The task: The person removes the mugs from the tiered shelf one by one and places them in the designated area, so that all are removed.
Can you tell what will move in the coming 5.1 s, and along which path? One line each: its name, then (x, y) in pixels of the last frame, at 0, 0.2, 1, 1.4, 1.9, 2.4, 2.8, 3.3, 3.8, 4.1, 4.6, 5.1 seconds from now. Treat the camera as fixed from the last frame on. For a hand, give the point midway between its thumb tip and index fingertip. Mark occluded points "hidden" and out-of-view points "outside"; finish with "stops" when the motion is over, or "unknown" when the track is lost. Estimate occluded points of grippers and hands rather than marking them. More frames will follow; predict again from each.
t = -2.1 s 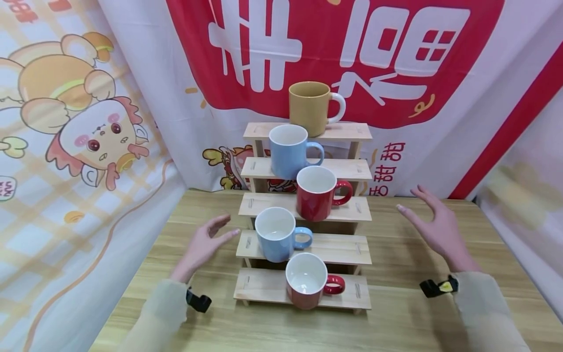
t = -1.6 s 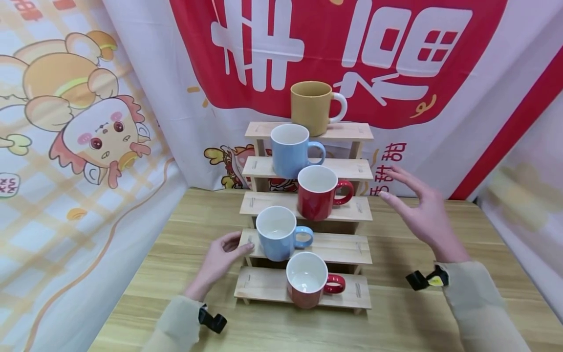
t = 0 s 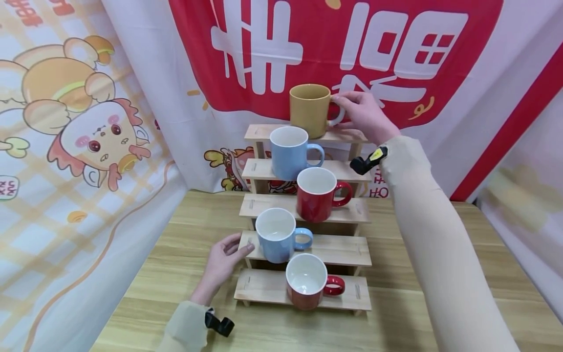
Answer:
mustard yellow mug with white handle: (310, 110) (311, 110) (319, 111) (352, 109) (408, 118) (437, 150) (411, 181) (387, 202) stops
right hand: (326, 100) (327, 101) (336, 105) (371, 102) (434, 115) (459, 153) (426, 184) (397, 203) (392, 202) (389, 206) (387, 212) (409, 182)

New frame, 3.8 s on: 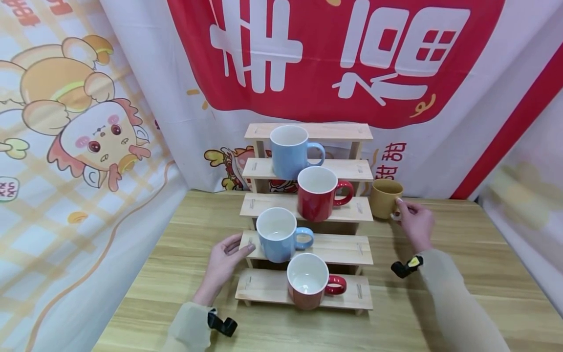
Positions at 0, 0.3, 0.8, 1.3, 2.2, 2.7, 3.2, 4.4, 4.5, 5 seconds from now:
light blue mug: (289, 152) (289, 152) (289, 152) (289, 152) (289, 152) (289, 152) (289, 152) (295, 150) (297, 146) (331, 124)
right hand: (393, 201) (390, 205) (388, 210) (410, 181) (353, 135) (317, 139) (305, 145) (312, 145) (315, 142) (352, 123)

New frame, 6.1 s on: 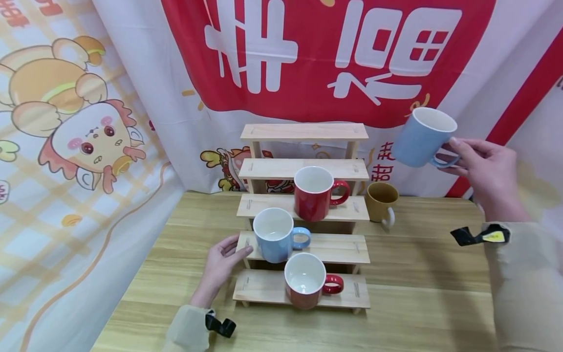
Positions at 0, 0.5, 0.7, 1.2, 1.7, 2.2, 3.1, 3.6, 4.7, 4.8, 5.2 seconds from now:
light blue mug: (424, 138) (436, 157) (438, 165) (428, 193) (417, 200) stops
right hand: (446, 139) (453, 162) (451, 171) (436, 197) (426, 203) (423, 206) (430, 199) (427, 171) (343, 180) (338, 181) (330, 182)

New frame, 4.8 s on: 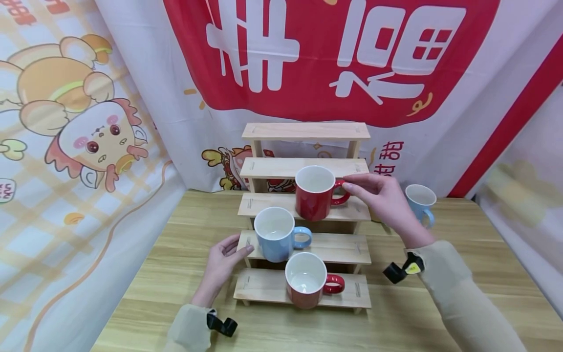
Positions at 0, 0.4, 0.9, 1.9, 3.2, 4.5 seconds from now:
red mug: (314, 193) (314, 193) (315, 193) (317, 191) (379, 195) (454, 208)
right hand: (340, 181) (331, 181) (332, 183) (335, 185) (402, 195) (473, 213)

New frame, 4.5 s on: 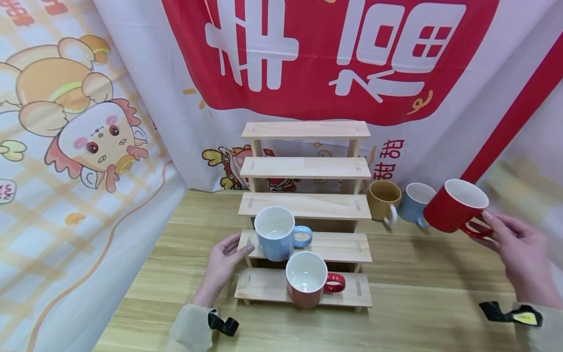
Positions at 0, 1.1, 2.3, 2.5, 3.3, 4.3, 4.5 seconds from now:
right hand: (474, 211) (470, 206) (458, 212) (461, 209) (443, 170) (306, 230) (297, 230)

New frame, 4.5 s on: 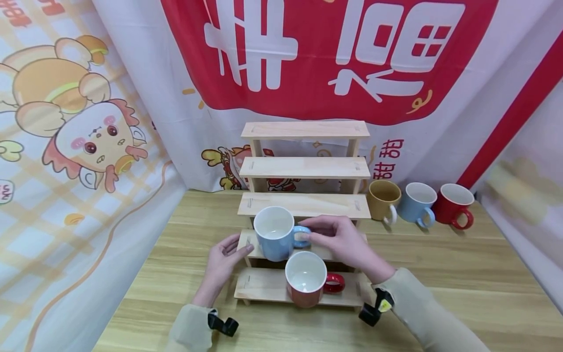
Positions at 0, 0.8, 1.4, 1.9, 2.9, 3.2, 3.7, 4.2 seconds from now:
light blue mug: (274, 233) (274, 233) (276, 227) (298, 212) (409, 185) (429, 189) (421, 207) (400, 232)
right hand: (297, 230) (293, 231) (295, 225) (321, 212) (435, 192) (454, 196) (440, 216) (413, 238)

